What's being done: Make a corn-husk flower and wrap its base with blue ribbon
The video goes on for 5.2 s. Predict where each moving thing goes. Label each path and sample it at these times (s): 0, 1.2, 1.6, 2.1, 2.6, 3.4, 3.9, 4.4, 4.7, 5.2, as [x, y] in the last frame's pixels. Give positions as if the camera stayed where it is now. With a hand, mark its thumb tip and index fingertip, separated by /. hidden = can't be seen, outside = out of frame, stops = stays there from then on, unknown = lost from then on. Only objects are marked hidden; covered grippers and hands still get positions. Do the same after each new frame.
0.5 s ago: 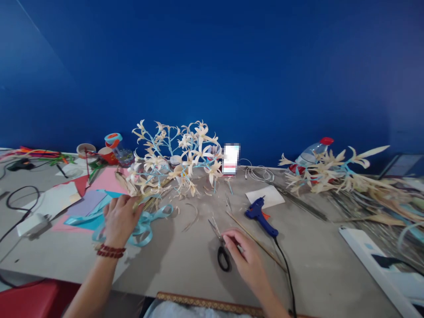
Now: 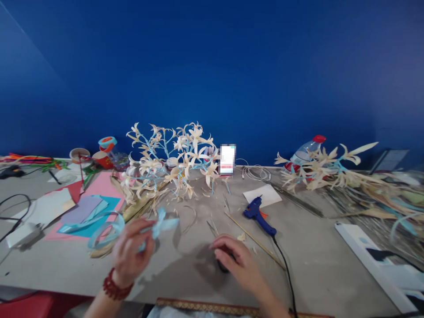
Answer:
light blue ribbon: [149, 230] [173, 249] [176, 226] [169, 216] [145, 237] [138, 235] [138, 234] [138, 234] [140, 235] [147, 237]
left hand: [147, 232]/[149, 233] [175, 254]/[181, 247] [212, 262]/[211, 268] [195, 237]/[192, 221] unknown
right hand: [215, 250]/[211, 248] [239, 250]/[240, 254] [226, 249]/[227, 256] [222, 249]/[222, 253] [215, 258]/[216, 263] [214, 256]/[209, 252] [226, 255]/[218, 253] [232, 246]/[227, 246] [226, 251]/[221, 251] [228, 248]/[223, 250]

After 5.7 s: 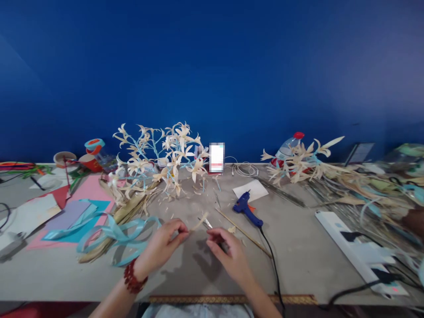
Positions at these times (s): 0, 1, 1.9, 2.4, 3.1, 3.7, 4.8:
light blue ribbon: [126, 237] [126, 237] [126, 237] [126, 237] [126, 237] [146, 237] [135, 231]
long pale corn-husk strip: hidden hidden hidden [131, 213] [150, 220] [189, 235] [236, 229]
left hand: [186, 231]/[186, 236] [129, 214]/[135, 205] [144, 232]/[148, 230] [127, 222]/[127, 224] [132, 225]/[138, 220] [132, 233]/[143, 223] [212, 244]/[211, 252]
right hand: [209, 241]/[207, 235] [210, 239]/[206, 240] [204, 247]/[201, 250] [206, 250]/[202, 253] [205, 249]/[201, 252] [214, 231]/[203, 236] [219, 238]/[217, 242]

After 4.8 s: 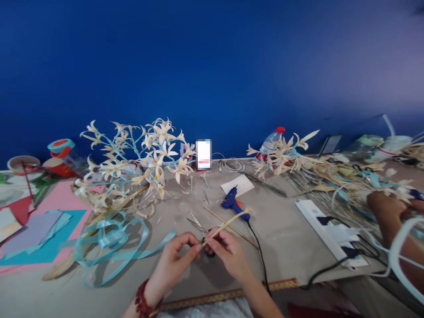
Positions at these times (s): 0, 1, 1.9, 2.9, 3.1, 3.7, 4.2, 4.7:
long pale corn-husk strip: [224, 226] [210, 225] [210, 221] [216, 224] [217, 224] [216, 225] [203, 230] [312, 263]
left hand: [200, 245]/[199, 253] [197, 240]/[198, 253] [196, 243]/[200, 249] [200, 244]/[203, 251] [201, 243]/[204, 251] [201, 245]/[203, 252] [193, 229]/[195, 234] [171, 226]/[173, 229]
right hand: [208, 238]/[206, 241] [202, 240]/[203, 246] [208, 242]/[206, 246] [212, 245]/[212, 252] [212, 244]/[213, 252] [210, 244]/[211, 253] [217, 245]/[218, 256] [292, 242]/[302, 260]

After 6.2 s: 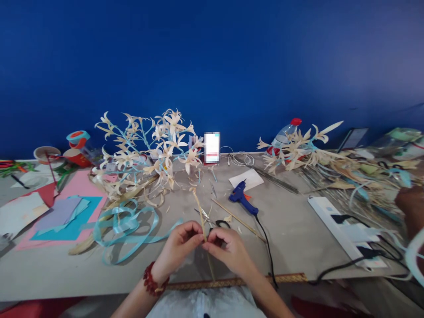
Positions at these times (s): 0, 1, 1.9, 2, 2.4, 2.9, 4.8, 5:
long pale corn-husk strip: [203, 230] [60, 207] [194, 225] [195, 225] [196, 225] [199, 227] [222, 231] [214, 230]
left hand: [204, 234]/[201, 239] [72, 209]/[67, 207] [201, 228]/[199, 234] [202, 229]/[202, 235] stops
right hand: [204, 243]/[209, 250] [203, 226]/[200, 230] [205, 235]/[208, 242] [206, 234]/[208, 242] [207, 233]/[209, 242] [210, 234]/[211, 243] [220, 226]/[218, 238] [212, 230]/[214, 239]

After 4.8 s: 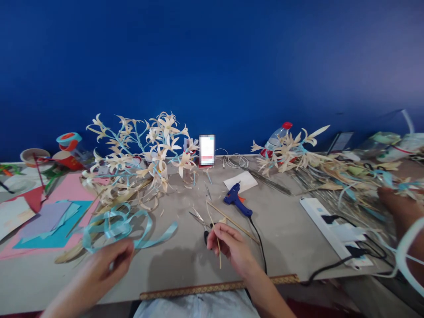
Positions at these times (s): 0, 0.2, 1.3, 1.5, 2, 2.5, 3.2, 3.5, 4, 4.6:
long pale corn-husk strip: [216, 234] [208, 233] [196, 238] [194, 239] [194, 237] [191, 239] [200, 242] stops
right hand: [214, 229]/[212, 241] [207, 233]/[208, 242] [200, 237]/[200, 254] [198, 244]/[204, 250] [200, 238]/[203, 252] [202, 235]/[206, 253] [203, 242]/[208, 250] [203, 242]/[204, 251] [206, 243]/[207, 248] [206, 243]/[209, 249]

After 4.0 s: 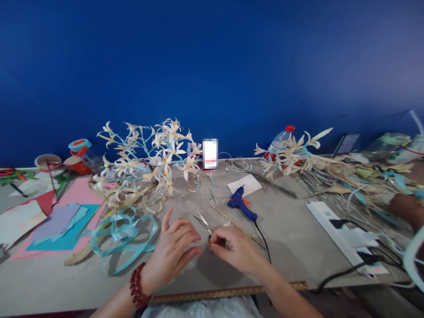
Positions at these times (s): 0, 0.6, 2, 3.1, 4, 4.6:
left hand: [195, 244]/[201, 243] [192, 239]/[191, 252] [192, 238]/[197, 250] [198, 241]/[204, 249] [197, 242]/[202, 251] [200, 240]/[196, 261]

